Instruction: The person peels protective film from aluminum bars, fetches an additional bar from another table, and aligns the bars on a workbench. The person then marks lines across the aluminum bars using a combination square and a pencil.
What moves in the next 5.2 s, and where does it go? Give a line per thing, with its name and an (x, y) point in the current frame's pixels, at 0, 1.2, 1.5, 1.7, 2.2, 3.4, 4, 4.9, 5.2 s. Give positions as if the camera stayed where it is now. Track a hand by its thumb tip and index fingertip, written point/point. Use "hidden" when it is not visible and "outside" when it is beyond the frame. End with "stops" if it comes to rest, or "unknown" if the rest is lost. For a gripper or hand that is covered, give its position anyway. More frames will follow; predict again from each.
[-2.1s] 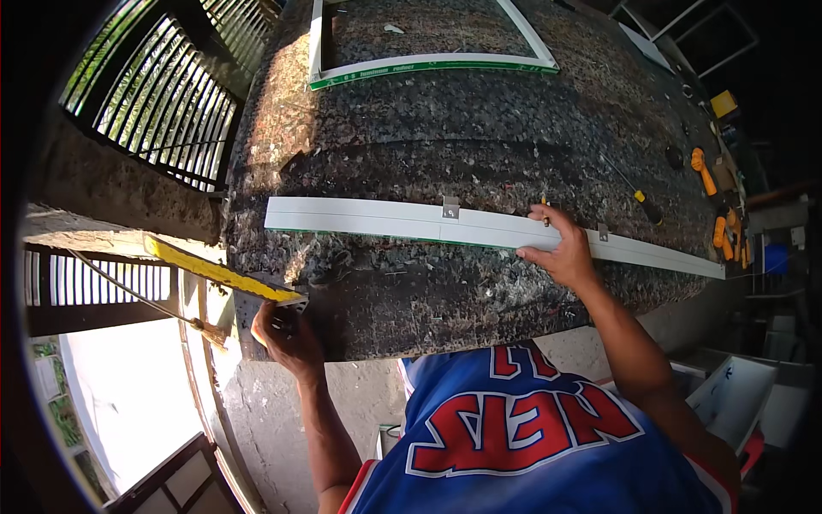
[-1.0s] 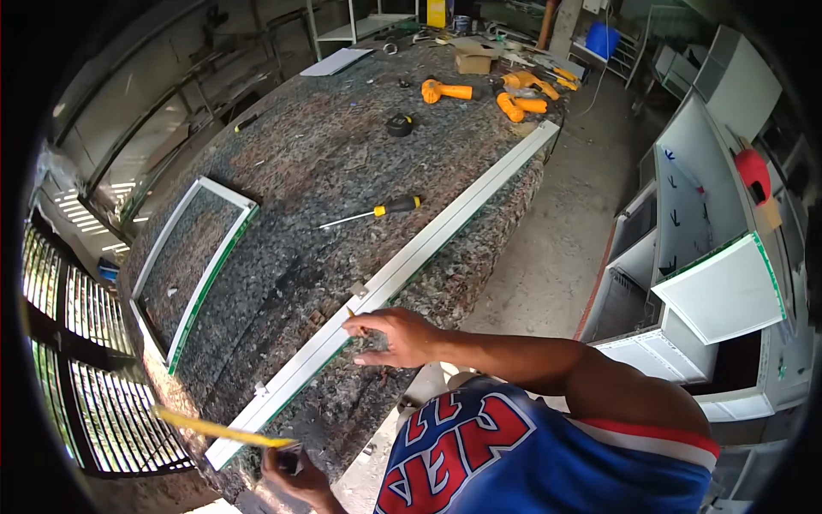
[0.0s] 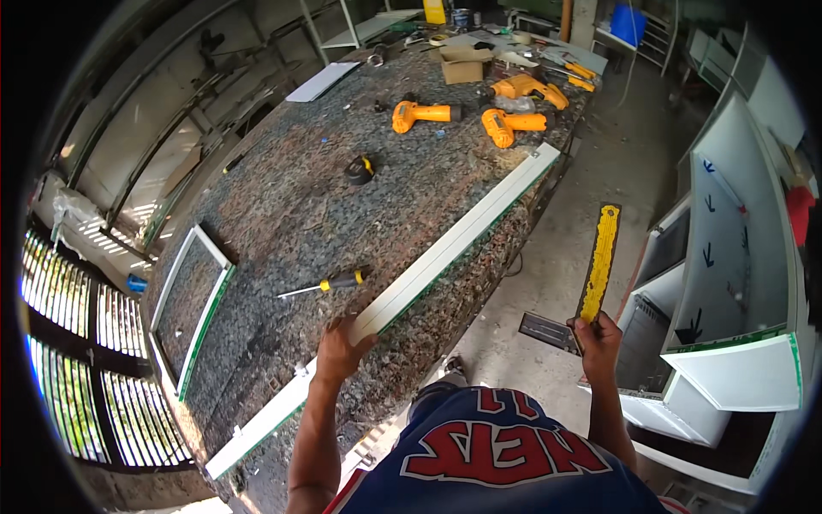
yellow-bladed try square: (597, 272) (614, 189) (610, 194) (615, 189) (621, 157) (567, 120) (517, 152) (507, 168) (505, 167)
white aluminum bar with metal brackets: (379, 303) (254, 269) (258, 261) (261, 252) (258, 258) stops
long white aluminum bar: (388, 314) (388, 314) (388, 314) (388, 314) (410, 335) (359, 321) (367, 299) stops
green protective film strip: hidden hidden hidden hidden hidden (373, 294) (383, 270) hidden hidden
left hand: (375, 339)/(360, 317) (271, 270)/(261, 252) (258, 276)/(248, 262) (256, 276)/(243, 262) (448, 276)/(428, 247) (367, 313)/(354, 300) (404, 266)/(388, 252) (398, 272)/(391, 262) (396, 269)/(388, 263)
right hand: (577, 320)/(575, 320) (608, 227)/(606, 229) (600, 242)/(602, 243) (604, 235)/(606, 237) (617, 195)/(614, 194) (584, 154)/(583, 157) (540, 168)/(539, 167) (532, 176)/(530, 172) (532, 169)/(528, 167)

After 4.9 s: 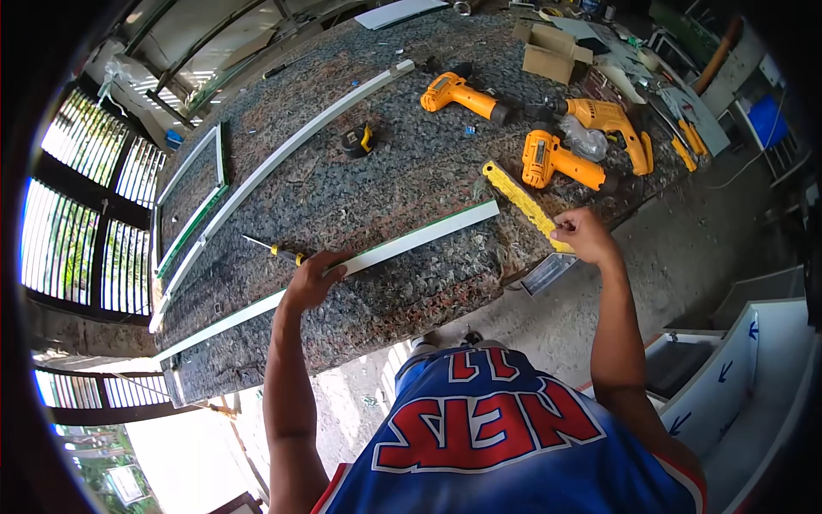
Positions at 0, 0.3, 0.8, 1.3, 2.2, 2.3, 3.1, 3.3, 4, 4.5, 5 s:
yellow-bladed try square: (529, 209) (527, 208) (508, 174) (498, 185) stops
green protective film strip: hidden hidden (358, 257) (361, 260) (334, 280) stops
left hand: (345, 270)/(347, 253) (346, 265)/(347, 250) (351, 267)/(346, 259) (355, 268)/(348, 253) (359, 279)/(348, 261) (362, 281)/(351, 263) (368, 280)/(357, 261) stops
right hand: (551, 236)/(553, 228) (554, 229)/(554, 222) (538, 187)/(543, 173) (533, 208)/(538, 194) (552, 195)/(556, 184) (553, 187)/(558, 178) (513, 214)/(524, 215) (516, 215)/(528, 216) (516, 208)/(525, 203) (517, 208)/(519, 207) (513, 212)/(516, 206)

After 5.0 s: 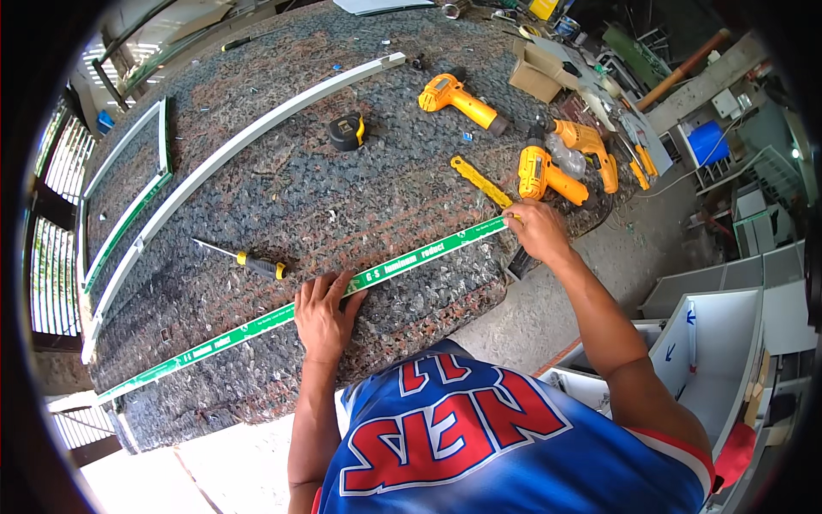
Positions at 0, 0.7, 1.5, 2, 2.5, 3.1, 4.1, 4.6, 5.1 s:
long white aluminum bar: (321, 299) (321, 299) (321, 299) (270, 319) (259, 314) (235, 321) (220, 338) (256, 296) (256, 296)
green protective film strip: (321, 299) (321, 299) (347, 282) (274, 315) (94, 440) (165, 388) hidden (256, 398) (500, 370)
right hand: (507, 221)/(508, 215) (504, 218)/(506, 215) (467, 237)/(473, 239) (370, 208)/(381, 212) (346, 243)/(365, 238) (279, 283)/(283, 266) (192, 363)/(192, 339) (288, 474)/(245, 401) (588, 367)/(585, 370)

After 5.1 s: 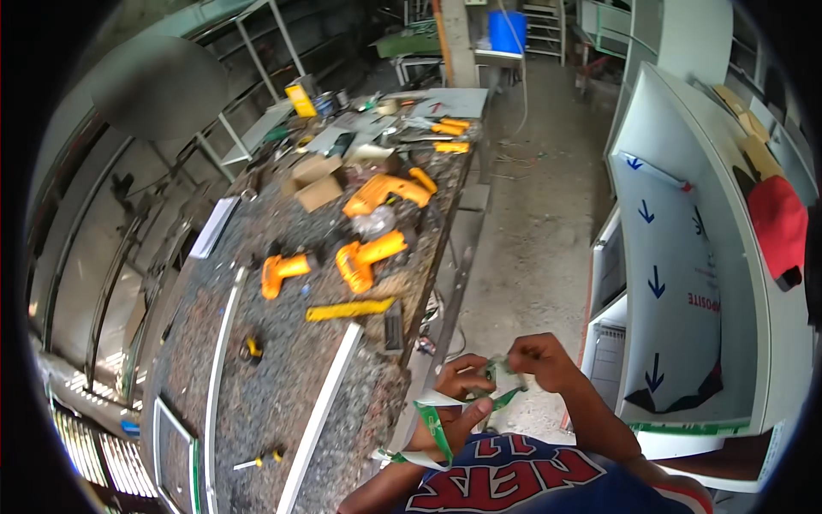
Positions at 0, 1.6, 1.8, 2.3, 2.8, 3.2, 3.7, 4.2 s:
green protective film strip: (439, 421) (500, 79) (492, 65) (455, 56) (401, 67) (376, 71) (360, 68) (373, 59)
left hand: (492, 404)/(487, 386) (490, 74)/(493, 77) (487, 64)/(481, 60) (444, 54)/(443, 56) (398, 71)/(395, 71) (377, 74)/(375, 76) (361, 67)/(361, 68) (373, 59)/(372, 59)
right hand: (505, 363)/(509, 364) (551, 121)/(555, 130) (577, 149)/(580, 155) (500, 103)/(495, 103) (405, 62)/(406, 67) (381, 63)/(382, 70) (393, 61)/(393, 65) (417, 104)/(418, 105)

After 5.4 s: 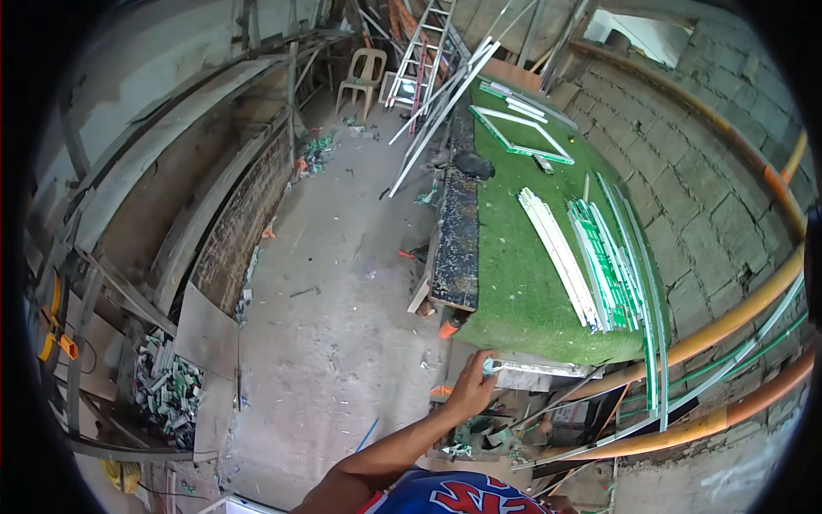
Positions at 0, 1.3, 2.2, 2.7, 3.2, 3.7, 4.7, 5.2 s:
green protective film strip: (491, 368) hidden hidden hidden (420, 189) (532, 244) (529, 228) (529, 228)
bundle of long aluminum bars with green film: (640, 276) (640, 276) (640, 276) (640, 276) (640, 276) (640, 276) (640, 276) (634, 329)
left hand: (489, 375)/(492, 352) (279, 267)/(275, 266) (305, 176)/(305, 176) (376, 188)/(366, 191) (409, 211)/(427, 216) (521, 243)/(537, 242) (619, 379)/(606, 384) (634, 361)/(631, 363)
right hand: (542, 496)/(539, 496) (390, 310)/(391, 310) (392, 246)/(394, 251) (293, 291)/(294, 298) (261, 341)/(259, 340) (271, 394)/(269, 389) outside (657, 416)/(664, 412)

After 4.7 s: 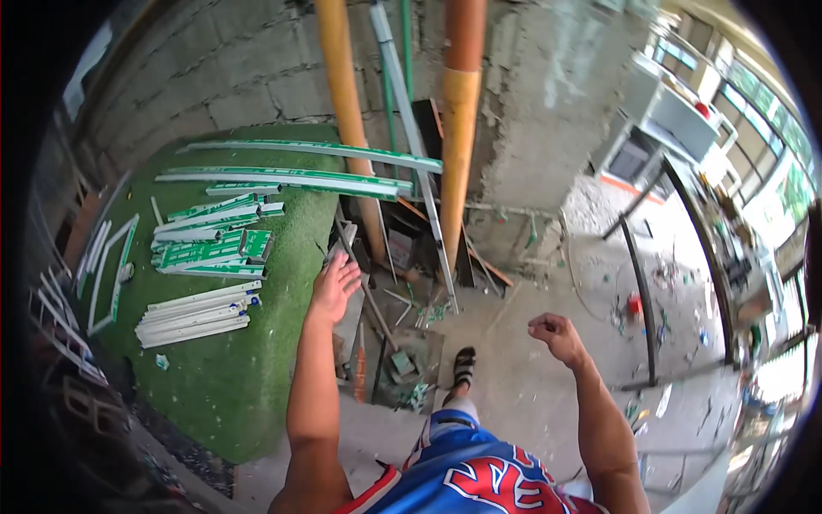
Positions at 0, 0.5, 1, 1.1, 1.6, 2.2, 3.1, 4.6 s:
bundle of long aluminum bars with green film: (289, 177) (301, 169) (292, 165) (297, 166) (318, 159) (358, 152) (732, 228) (708, 167)
left hand: (337, 252)/(348, 256) (339, 192)/(342, 195) (351, 193)/(359, 188) (359, 193)/(365, 187) (367, 206)/(394, 190) (397, 204)/(386, 180) (696, 334)/(699, 325) (698, 176)/(697, 180)
right hand: (529, 331)/(531, 327) (419, 174)/(419, 159) (407, 191)/(407, 202) (410, 192)/(411, 203) (441, 227)/(429, 203) (523, 283)/(516, 260) (621, 393)/(633, 390) (659, 187)/(666, 198)

